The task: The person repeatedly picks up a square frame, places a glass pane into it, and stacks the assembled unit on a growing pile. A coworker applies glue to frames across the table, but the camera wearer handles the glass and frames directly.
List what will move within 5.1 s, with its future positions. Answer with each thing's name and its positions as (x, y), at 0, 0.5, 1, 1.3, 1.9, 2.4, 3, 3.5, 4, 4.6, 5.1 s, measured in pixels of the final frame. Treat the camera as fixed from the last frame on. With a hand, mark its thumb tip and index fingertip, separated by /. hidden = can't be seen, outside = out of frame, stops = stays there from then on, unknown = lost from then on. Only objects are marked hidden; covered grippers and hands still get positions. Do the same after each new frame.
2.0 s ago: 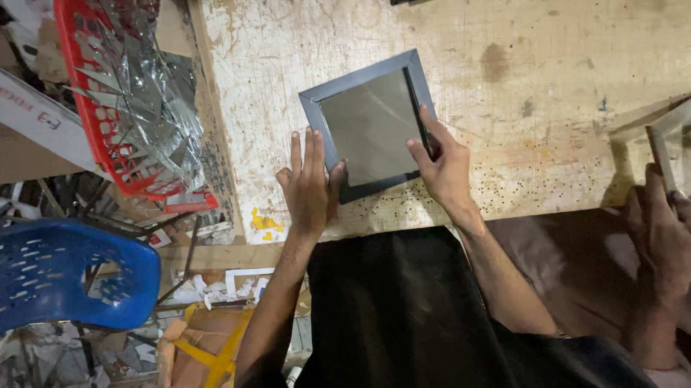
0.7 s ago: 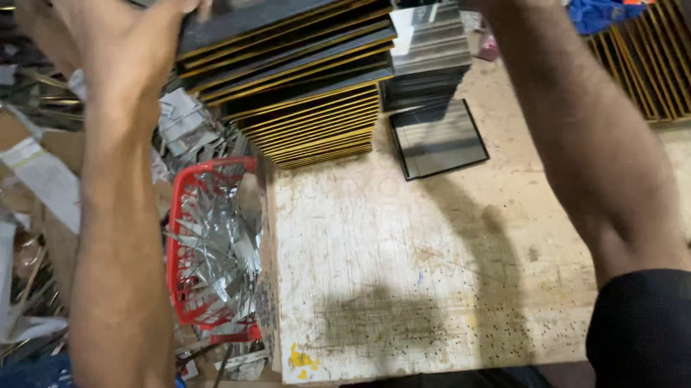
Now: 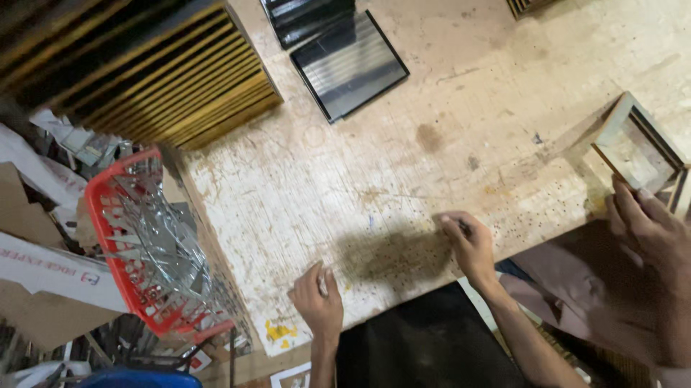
dark grey square frame: (641, 153) (641, 153) (641, 153) (641, 153) (641, 153) (366, 208) (330, 234) (324, 238) stops
square mirror glass pane: (350, 66) (350, 66) (350, 66) (350, 66) (350, 66) (350, 66) (397, 80) (334, 245) (323, 239) stops
left hand: (325, 271)/(314, 266) (326, 268)/(318, 262) (327, 270)/(327, 264) (324, 273)/(326, 267) (368, 239)/(360, 223) (348, 257)/(318, 245) (301, 290)/(280, 273) (306, 281)/(286, 262) (316, 275)/(288, 261) (316, 275)/(297, 258) (314, 273)/(302, 255)
right hand: (443, 216)/(437, 215) (425, 225)/(418, 223) (459, 229)/(454, 222) (516, 224)/(511, 216) (652, 212)/(654, 198) (422, 220)/(421, 196) (436, 57)/(444, 52) (389, 241)/(384, 213) (370, 243)/(365, 216) (368, 245)/(358, 220) (367, 253)/(362, 224)

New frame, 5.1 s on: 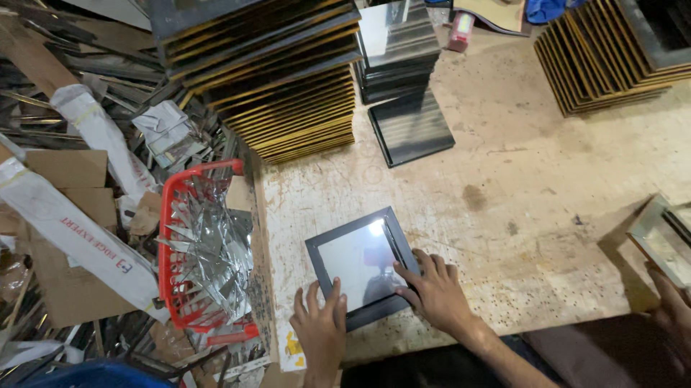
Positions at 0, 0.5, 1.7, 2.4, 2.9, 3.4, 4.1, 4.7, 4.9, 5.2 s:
dark grey square frame: (363, 268) (362, 272) outside hidden hidden hidden hidden hidden hidden hidden
square mirror glass pane: (362, 266) (361, 269) outside hidden hidden hidden hidden hidden hidden hidden
dark grey square frame: (665, 239) (665, 239) (665, 239) (665, 239) (665, 239) (462, 239) (378, 265) stops
square mirror glass pane: (412, 129) (412, 129) (412, 129) (412, 129) (412, 129) (412, 129) (412, 129) (442, 129) (466, 132) (412, 240)
left hand: (344, 300)/(336, 280) (349, 284)/(333, 259) unknown
right hand: (398, 293)/(398, 264) (397, 297)/(399, 261) outside unknown

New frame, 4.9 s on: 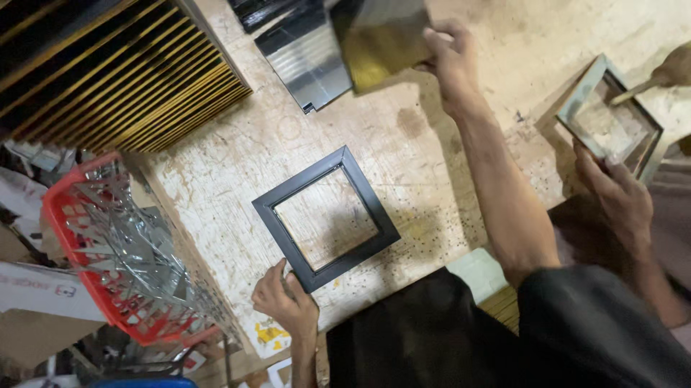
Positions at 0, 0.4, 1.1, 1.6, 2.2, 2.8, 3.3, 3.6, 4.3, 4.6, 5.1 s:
dark grey square frame: (326, 219) (323, 220) (317, 220) (323, 218) (325, 218) outside hidden hidden hidden hidden hidden
square mirror glass pane: (380, 38) (352, 191) (322, 215) (325, 215) (320, 215) outside hidden hidden hidden hidden hidden
dark grey square frame: (610, 119) (610, 119) (610, 119) (610, 119) (610, 119) (610, 119) (610, 119) (610, 119) (610, 119) (398, 161) (316, 211)
left hand: (291, 272)/(282, 260) (307, 265)/(287, 249) (307, 264)/(285, 248) (306, 266)/(284, 249) (307, 263)/(275, 256) outside outside outside (294, 255)/(286, 240) (340, 237)/(323, 216) (283, 257)/(274, 245)
right hand: (428, 30)/(427, 27) (409, 193)/(407, 161) (367, 234)/(364, 200) (374, 232)/(374, 202) (372, 236)/(385, 200) (237, 67)/outside unknown

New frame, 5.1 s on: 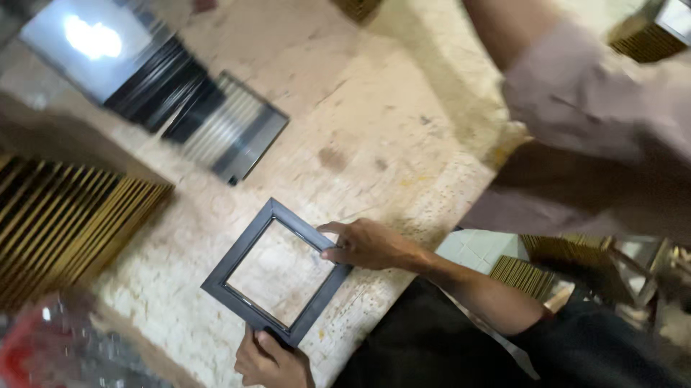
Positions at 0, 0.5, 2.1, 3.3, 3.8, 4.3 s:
dark grey square frame: (278, 271) (278, 278) (273, 291) (239, 291) hidden hidden
square mirror glass pane: (235, 127) (228, 122) (266, 281) (252, 277) hidden hidden
left hand: (264, 326)/(253, 317) (264, 337)/(250, 329) (270, 322)/(237, 324) (246, 337)/(205, 349) unknown
right hand: (330, 246)/(325, 221) (260, 114)/(272, 86) (301, 288)/(288, 258) (316, 261)/(302, 204) unknown

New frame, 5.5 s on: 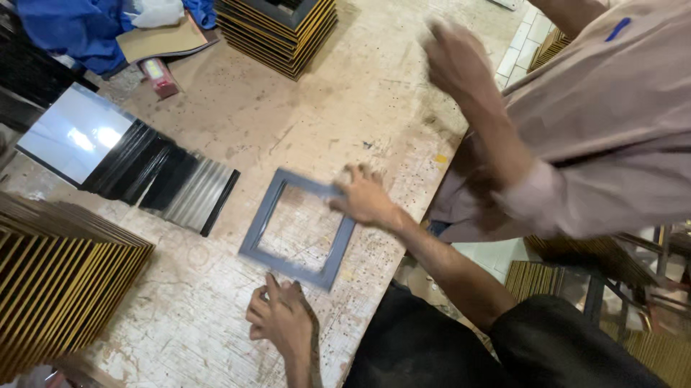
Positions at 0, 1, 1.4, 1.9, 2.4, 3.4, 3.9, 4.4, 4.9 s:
dark grey square frame: (299, 228) (277, 315) (269, 313) (263, 317) (264, 318) (236, 321) outside hidden hidden
square mirror glass pane: (203, 196) (200, 182) (263, 216) (266, 312) (269, 315) (238, 317) outside hidden hidden
left hand: (289, 288)/(269, 282) (270, 379)/(254, 374) (274, 364)/(242, 369) (279, 355)/(243, 361) (282, 354)/(249, 355) (244, 369)/(213, 380) outside outside (257, 381)/(244, 383)
right hand: (328, 205)/(335, 190) (233, 167)/(240, 153) (298, 194)/(302, 201) (312, 291)/(299, 270) (315, 298)/(296, 290) (297, 285)/(278, 248) unknown

